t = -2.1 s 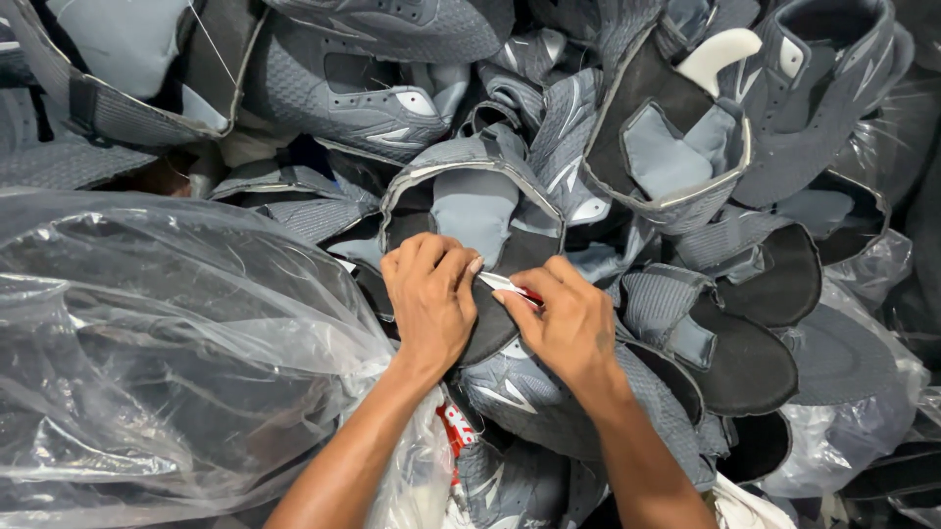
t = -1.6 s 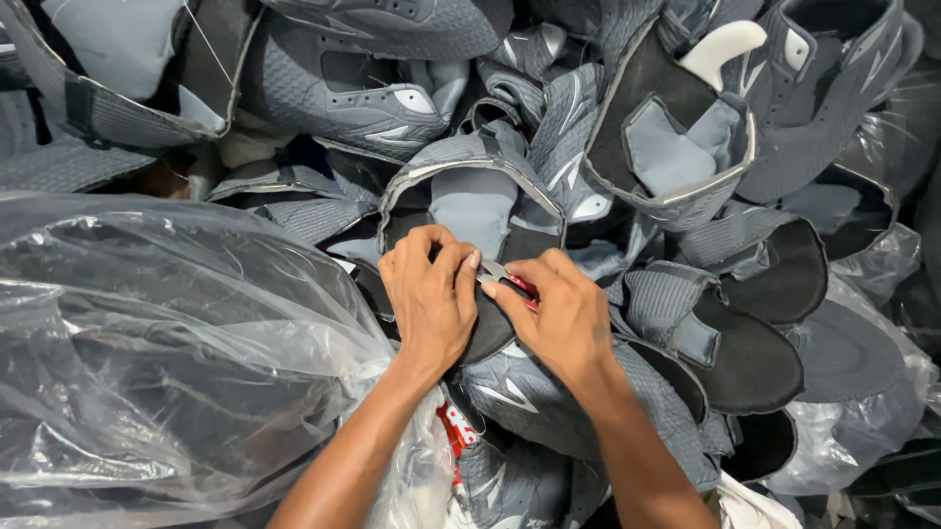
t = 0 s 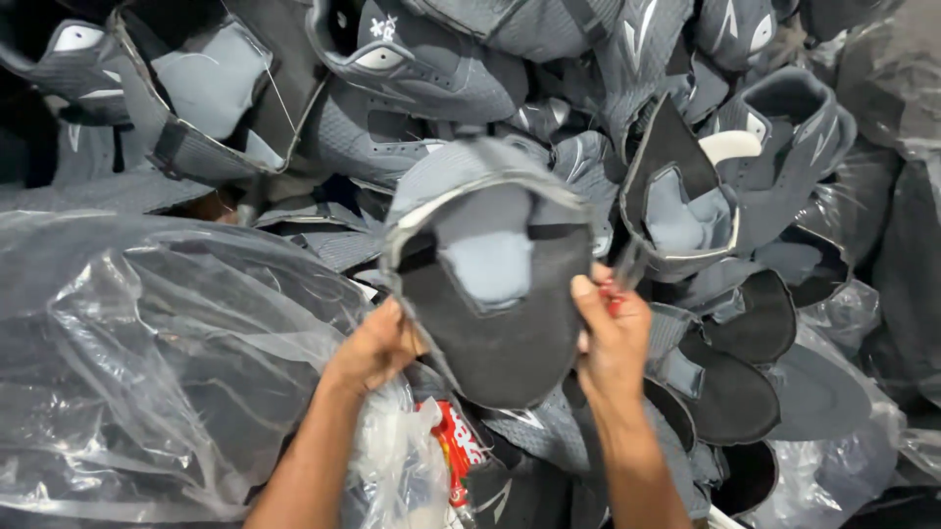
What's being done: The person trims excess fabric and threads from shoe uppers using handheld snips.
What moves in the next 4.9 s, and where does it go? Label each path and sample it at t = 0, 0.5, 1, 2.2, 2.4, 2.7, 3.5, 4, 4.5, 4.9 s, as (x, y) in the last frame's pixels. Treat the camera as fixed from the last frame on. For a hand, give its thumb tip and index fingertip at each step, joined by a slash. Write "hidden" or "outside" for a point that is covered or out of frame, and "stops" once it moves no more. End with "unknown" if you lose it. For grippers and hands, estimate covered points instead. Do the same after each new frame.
red-handled thread snips: (617, 287) (554, 306) (534, 311) (570, 273) (575, 267) (572, 264) (582, 276) (576, 288) (573, 284) (566, 293)
grey HRX shoe upper: (491, 272) (393, 239) (396, 242) (439, 263) (440, 265) (445, 269) (456, 270) (452, 265) (455, 265) (449, 258)
left hand: (401, 313)/(430, 294) (397, 287)/(389, 261) (396, 292)/(391, 261) (408, 311)/(410, 272) (409, 311)/(412, 273) (413, 315)/(416, 276) (415, 322)/(416, 275) (415, 322)/(415, 273) (414, 325)/(414, 271) (411, 317)/(405, 270)
right hand: (578, 283)/(571, 267) (525, 317)/(518, 319) (505, 314)/(504, 316) (556, 281)/(587, 259) (565, 276)/(592, 254) (565, 275)/(587, 255) (579, 289)/(596, 270) (567, 301)/(585, 279) (565, 293)/(580, 279) (562, 300)/(571, 292)

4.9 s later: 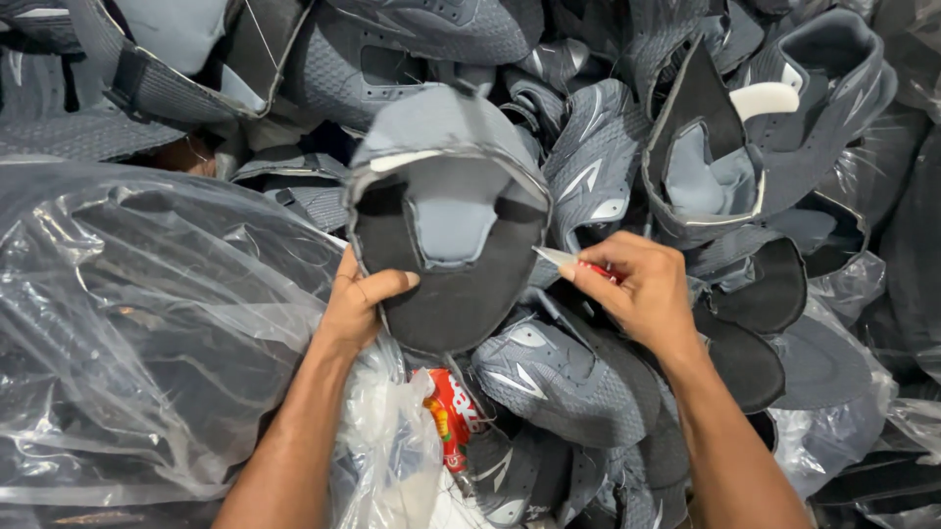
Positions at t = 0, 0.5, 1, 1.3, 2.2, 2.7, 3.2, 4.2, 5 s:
red-handled thread snips: (573, 264) (606, 251) (592, 221) (563, 218) (421, 259) (402, 247) (427, 231) hidden hidden
grey HRX shoe upper: (447, 220) (433, 220) (438, 222) (450, 229) (442, 225) (442, 220) (437, 218) (434, 219) (412, 202)
left hand: (404, 283)/(398, 231) (396, 280)/(394, 231) (400, 279)/(396, 227) (406, 271)/(406, 227) (425, 289)/(375, 182) (431, 283)/(371, 179) (423, 283)/(368, 175) (396, 291)/(387, 211) (398, 268)/(399, 219)
right hand: (568, 271)/(578, 263) (561, 250)/(568, 238) (558, 212)/(558, 214) (537, 215)/(548, 223) (407, 269)/(429, 262) (394, 261)/(422, 252) (385, 261)/(420, 231) (393, 267)/(365, 233) (430, 224)/(404, 204)

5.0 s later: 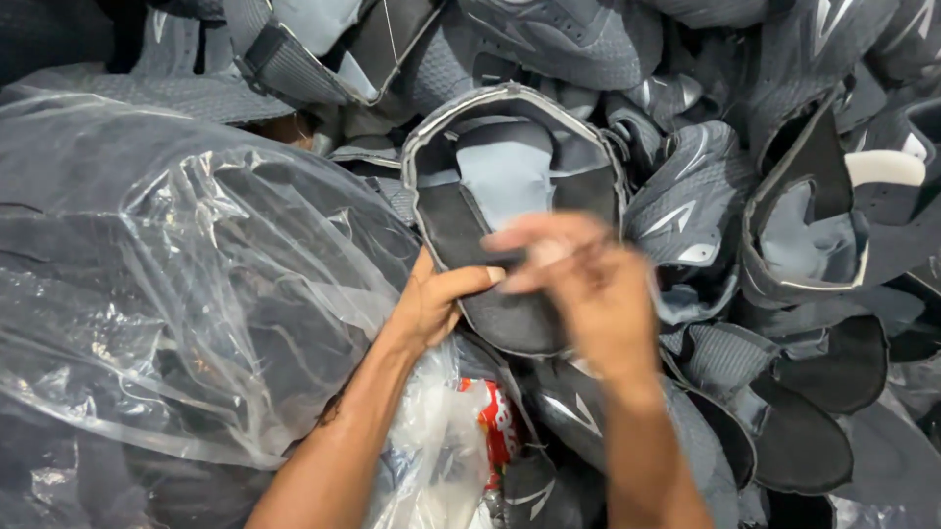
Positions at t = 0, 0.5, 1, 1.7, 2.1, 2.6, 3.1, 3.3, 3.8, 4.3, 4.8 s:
red-handled thread snips: hidden (687, 241) (709, 304) (708, 280) (627, 303) (596, 328) (562, 306) (571, 297) (702, 251) (728, 304) (749, 369)
grey HRX shoe upper: (515, 217) (516, 202) (487, 243) (541, 221) (534, 233) (519, 267) (500, 258) (501, 240) (553, 294) (625, 372) hidden
left hand: (490, 278)/(495, 231) (486, 272)/(497, 236) (488, 260)/(486, 220) (494, 277)/(492, 195) (489, 286)/(489, 199) (466, 243)/(461, 217) (462, 246)/(454, 222) (470, 259)/(469, 217) (480, 305)/(508, 238) (448, 220)/(473, 217) (472, 246)/(477, 227)
right hand: (559, 245)/(536, 221) (607, 244)/(637, 195) (633, 280)/(649, 273) (683, 261)/(652, 249) (633, 301)/(587, 292) (589, 337)/(556, 331) (543, 315)/(539, 322) (550, 303)/(543, 317) (672, 249)/(639, 229) (673, 324)/(666, 287) outside

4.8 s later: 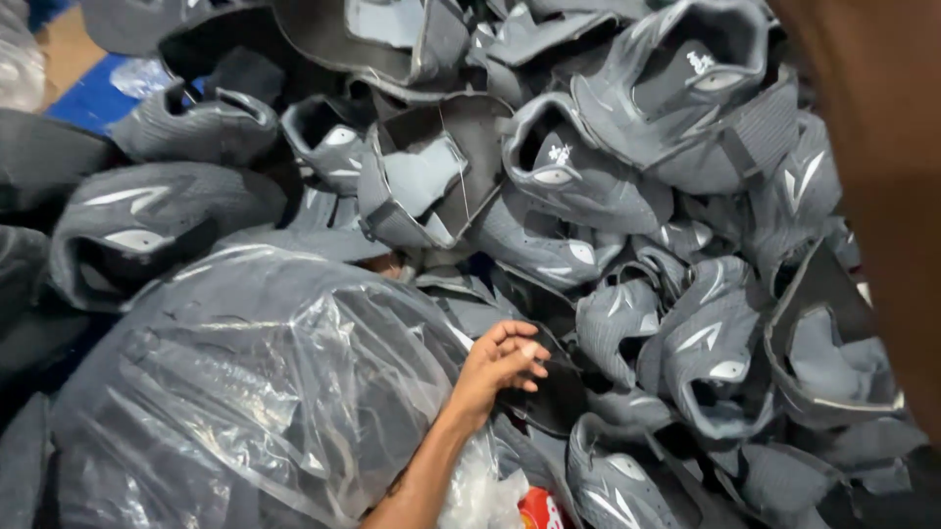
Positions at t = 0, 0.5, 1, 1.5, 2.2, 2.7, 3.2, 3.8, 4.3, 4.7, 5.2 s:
red-handled thread snips: (802, 471) outside outside outside (748, 493) (702, 400) (554, 500) (641, 413) (795, 257) hidden hidden
grey shoe upper with white chevron: (632, 482) (632, 482) (632, 482) (678, 521) (537, 391) (468, 328) (469, 333) (488, 331) (491, 338) (491, 331) (488, 324)
grey shoe upper with logo tongue: hidden outside outside outside (539, 385) (380, 194) stops
grey shoe upper with black lining: hidden outside outside outside outside outside outside (547, 518) (555, 140) (517, 129) (517, 129)
red-labelled Maaza bottle: (540, 510) (540, 510) (540, 510) (540, 510) (540, 510) (540, 510) (540, 510) (540, 510) (540, 510) (493, 527) (505, 492)
left hand: (530, 347)/(534, 333) (542, 355)/(544, 337) (550, 385)/(546, 364) (558, 388)/(553, 365) (474, 347)/(483, 331) (443, 324)/(479, 310) (385, 349)/(444, 317) (461, 385)/(468, 316) (457, 388)/(471, 323) (456, 377)/(468, 312) (457, 373)/(466, 311)
right hand: (609, 106)/(601, 99) outside/(812, 524) outside outside unknown

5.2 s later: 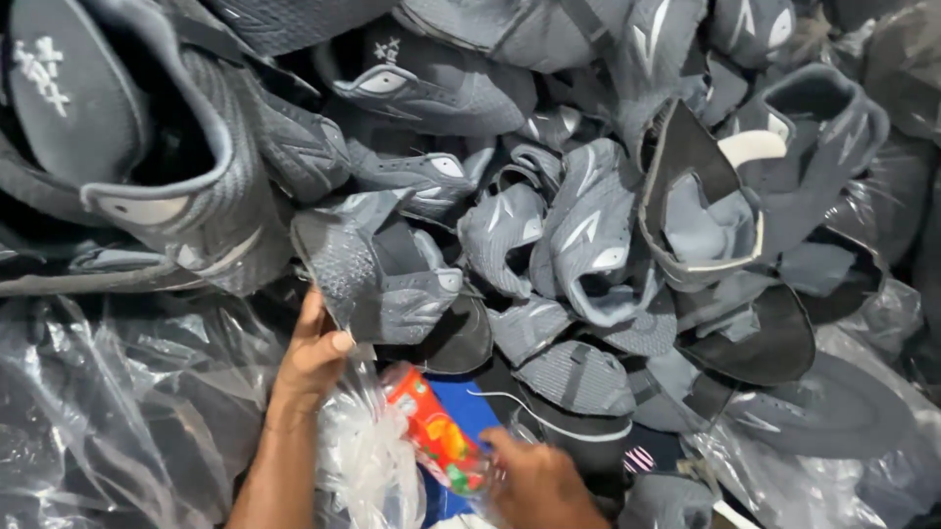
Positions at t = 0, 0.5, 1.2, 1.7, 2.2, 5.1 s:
red-handled thread snips: hidden hidden hidden hidden (593, 368) outside
grey shoe upper with white chevron: (376, 269) (380, 268) (387, 260) (396, 259) (389, 259) (753, 446)
red-labelled Maaza bottle: (438, 433) (445, 425) outside outside hidden hidden
left hand: (345, 340)/(341, 264) (344, 333)/(342, 262) (330, 322)/(329, 281) (323, 322)/(327, 282) (335, 325)/(339, 277) outside/(479, 448)
right hand: (485, 497)/(483, 436) (491, 497)/(495, 426) outside outside (587, 396)/(602, 343) outside

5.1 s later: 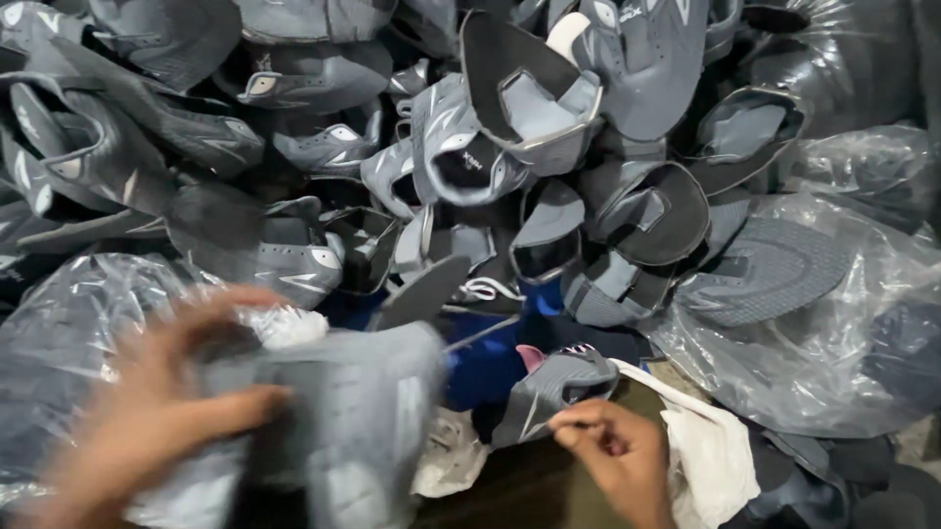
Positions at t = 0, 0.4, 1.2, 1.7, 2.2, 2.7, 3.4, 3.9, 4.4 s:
red-handled thread snips: (585, 428) (497, 392) (396, 388) (802, 428) (709, 408) (620, 389) (612, 370) hidden hidden
grey shoe upper with white eyelets: (316, 426) (52, 409) (163, 316) (261, 268) (301, 248) (311, 297) stops
grey mesh shoe upper: (423, 297) (412, 355) (410, 343) (489, 239) (438, 320) stops
grey shoe upper with pale tongue lining: hidden (249, 343) (330, 291) (368, 233) (384, 208) stops
light grey shoelace: (482, 326) (325, 304) (370, 375) (737, 308) (737, 460) (753, 487) (745, 472) (746, 450) (661, 436)
dark insole: (316, 507) (316, 507) (316, 507) (316, 507) (316, 507) (316, 507) outside hidden hidden
left hand: (283, 396)/(286, 330) outside (112, 276)/outside unknown
right hand: (559, 438)/(556, 428) (471, 408)/(483, 377) (396, 396)/(400, 385) (839, 393)/(826, 399) (855, 451)/(882, 478) (596, 386)/(602, 372) (585, 364)/(589, 348) (584, 386)/(585, 369) (644, 417)/(639, 401)

